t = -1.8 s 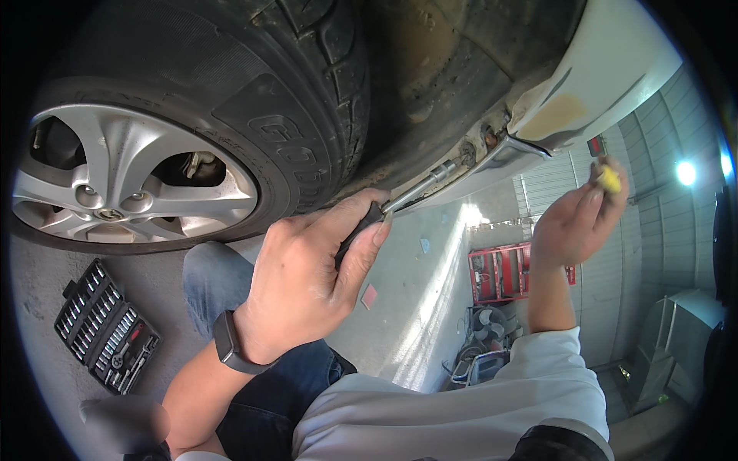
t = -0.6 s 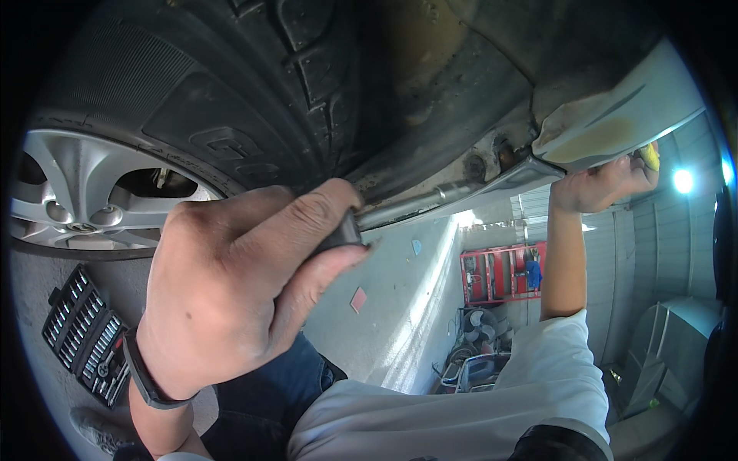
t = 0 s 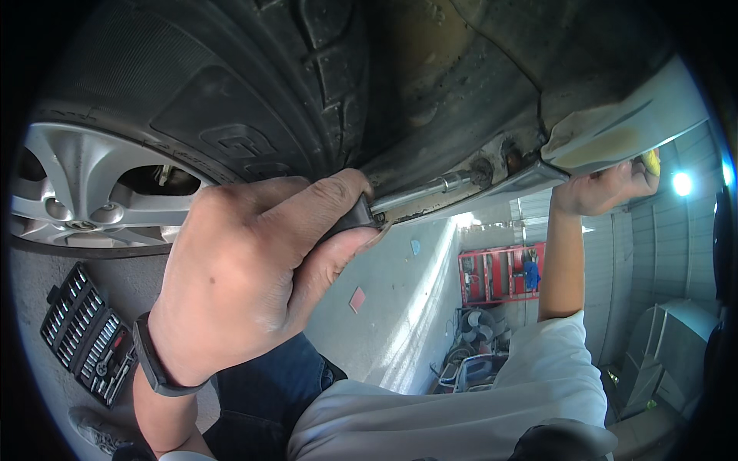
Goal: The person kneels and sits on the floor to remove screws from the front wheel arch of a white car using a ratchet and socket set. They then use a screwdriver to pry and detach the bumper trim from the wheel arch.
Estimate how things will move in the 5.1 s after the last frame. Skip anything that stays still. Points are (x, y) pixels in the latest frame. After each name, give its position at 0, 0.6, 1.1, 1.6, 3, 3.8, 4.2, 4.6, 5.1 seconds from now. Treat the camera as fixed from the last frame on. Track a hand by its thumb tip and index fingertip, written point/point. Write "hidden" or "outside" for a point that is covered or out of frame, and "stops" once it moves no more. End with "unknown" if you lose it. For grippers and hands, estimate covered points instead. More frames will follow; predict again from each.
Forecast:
black-handled socket screwdriver: (369, 209) (395, 240) (418, 246) hidden (391, 220) (414, 262) (434, 270) (437, 258) (430, 237)
chrome screwdriver bit socket: (457, 180) (463, 189) (470, 188) hidden (456, 179) (439, 191) (462, 209) (459, 198) (444, 186)
left hand: (365, 243)/(343, 194) (405, 257)/(393, 223) (418, 255)/(417, 235) (470, 173)/(527, 108) (386, 230)/(364, 234) (392, 249)/(414, 295) (421, 270)/(425, 316) (422, 252)/(433, 297) (408, 254)/(442, 278)
right hand: (623, 159)/(641, 147) (615, 148)/(639, 145) (617, 155)/(638, 146) (616, 159)/(637, 143) (616, 156)/(636, 140) (611, 155)/(634, 140) (452, 257)/(443, 231) (452, 227)/(421, 227) (441, 216)/(430, 242)

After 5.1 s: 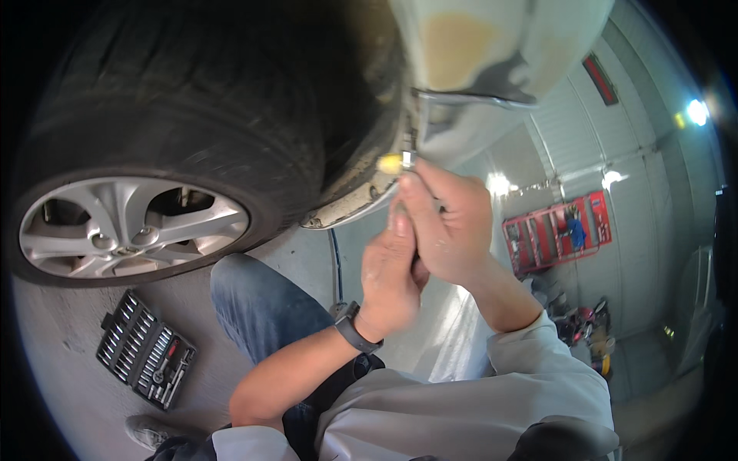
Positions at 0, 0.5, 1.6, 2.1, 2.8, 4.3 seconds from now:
black-handled socket screwdriver: (407, 198) (455, 235) (425, 256) (415, 258) (412, 264) (426, 227)
chrome screwdriver bit socket: (408, 150) (492, 181) (455, 199) (442, 204) (441, 213) (421, 156)
left hand: (389, 217)/(435, 236) (397, 225)/(399, 206) (426, 135)/(412, 120) (434, 128)/(407, 112) (421, 128)/(410, 122) (406, 134)/(408, 122)
right hand: (406, 176)/(407, 202) (472, 212)/(436, 230) (444, 237)/(408, 255) (430, 241)/(400, 263) (425, 248)/(393, 261) (431, 209)/(401, 204)

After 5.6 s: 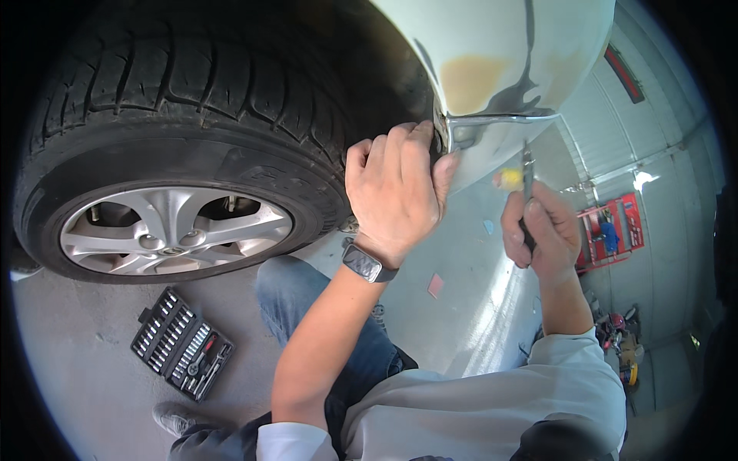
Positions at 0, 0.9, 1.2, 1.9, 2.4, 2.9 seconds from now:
black-handled socket screwdriver: (528, 205) (629, 82) (622, 83) (610, 79) (617, 70) (627, 62)
left hand: (453, 154)/(426, 122) (396, 124)/(401, 164) (369, 116)/(389, 161) (415, 129)/(414, 167) (415, 116)/(426, 152) (430, 124)/(427, 159)

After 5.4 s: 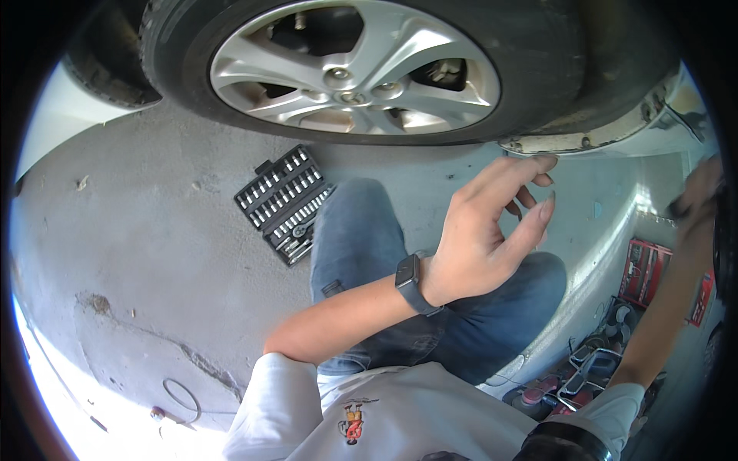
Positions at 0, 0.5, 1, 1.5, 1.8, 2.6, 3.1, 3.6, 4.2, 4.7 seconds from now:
black-handled socket screwdriver: (683, 207) (452, 231) (479, 243) (477, 235) (476, 237) (465, 198) (486, 181) (574, 176) (589, 111) (589, 99)
chrome screwdriver bit socket: hidden hidden hidden hidden hidden (373, 154) (461, 147) (566, 145) (641, 107) (638, 99)
left hand: (541, 212)/(549, 171) (419, 223)/(414, 209) (285, 169)/(273, 175) (290, 167)/(258, 170) (304, 164)/(287, 165) (380, 162)/(372, 144) (470, 162)/(472, 140) (573, 165)/(578, 158) (582, 130)/(565, 89) (570, 115)/(562, 84)
right hand: (692, 193)/(674, 174) (446, 242)/(465, 255) (469, 248)/(487, 253) (469, 241)/(483, 247) (465, 248)/(477, 248) (465, 206)/(447, 186) (487, 188)/(463, 185) (581, 177)/(557, 191) (625, 119)/(602, 95) (631, 101)/(607, 80)

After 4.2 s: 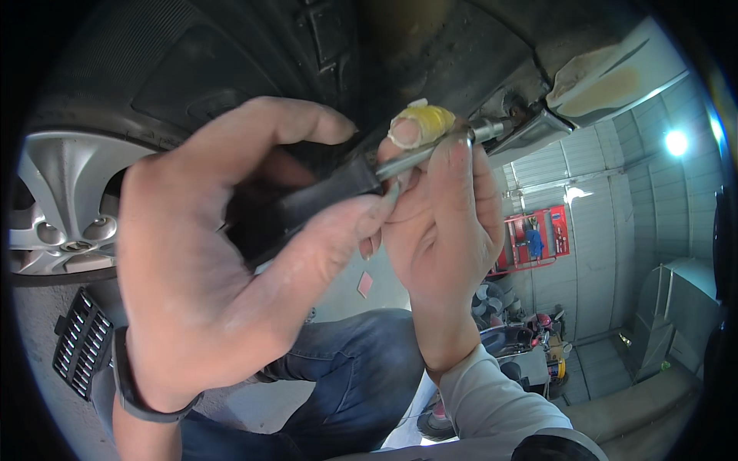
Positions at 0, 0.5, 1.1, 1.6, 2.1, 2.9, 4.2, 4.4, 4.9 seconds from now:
black-handled socket screwdriver: (376, 173) (373, 151) (370, 113) (360, 142) (353, 146) (359, 139) (379, 154) (385, 135) (435, 132)
chrome screwdriver bit socket: (494, 129) (489, 116) (496, 110) (484, 115) (476, 117) (473, 114) (485, 122) stops
left hand: (366, 218)/(325, 144) (330, 206)/(304, 144) (304, 177)/(255, 90) (320, 198)/(275, 151) (317, 121)/(292, 193) (331, 156)/(347, 87) (403, 189)/(354, 141) (387, 167)/(371, 99) (432, 161)/(371, 143)
right hand: (457, 163)/(403, 129) (469, 123)/(414, 98) (472, 100)/(405, 90) (463, 113)/(403, 82) (453, 120)/(376, 98) (574, 137)/(615, 120) (569, 132)/(609, 107) stops

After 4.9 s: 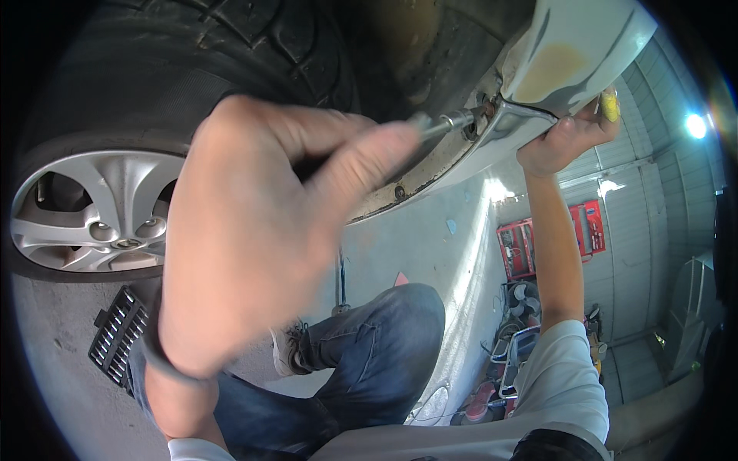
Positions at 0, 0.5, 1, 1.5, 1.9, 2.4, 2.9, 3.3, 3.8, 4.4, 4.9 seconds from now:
black-handled socket screwdriver: (420, 135) (367, 152) (364, 138) (351, 143) (361, 138) (355, 147) (360, 132) (357, 145) (355, 155) (352, 161) (361, 145)
left hand: (414, 158)/(373, 149) (363, 164)/(329, 117) (306, 192)/(264, 130) (265, 176)/(243, 170) (249, 144)/(263, 189) (276, 199)/(253, 194) (273, 192)/(233, 157) (251, 181)/(262, 173) (253, 187)/(255, 188) (248, 171)/(275, 194) (220, 169)/(259, 186)
right hand: (565, 119)/(603, 90) (372, 196)/(365, 160) (339, 164)/(330, 122) (331, 166)/(316, 116) (330, 141)/(330, 135) (333, 160)/(313, 110) (355, 160)/(330, 100) (361, 157)/(327, 131) (335, 198)/(307, 131) (330, 168)/(314, 143) (343, 168)/(311, 115)

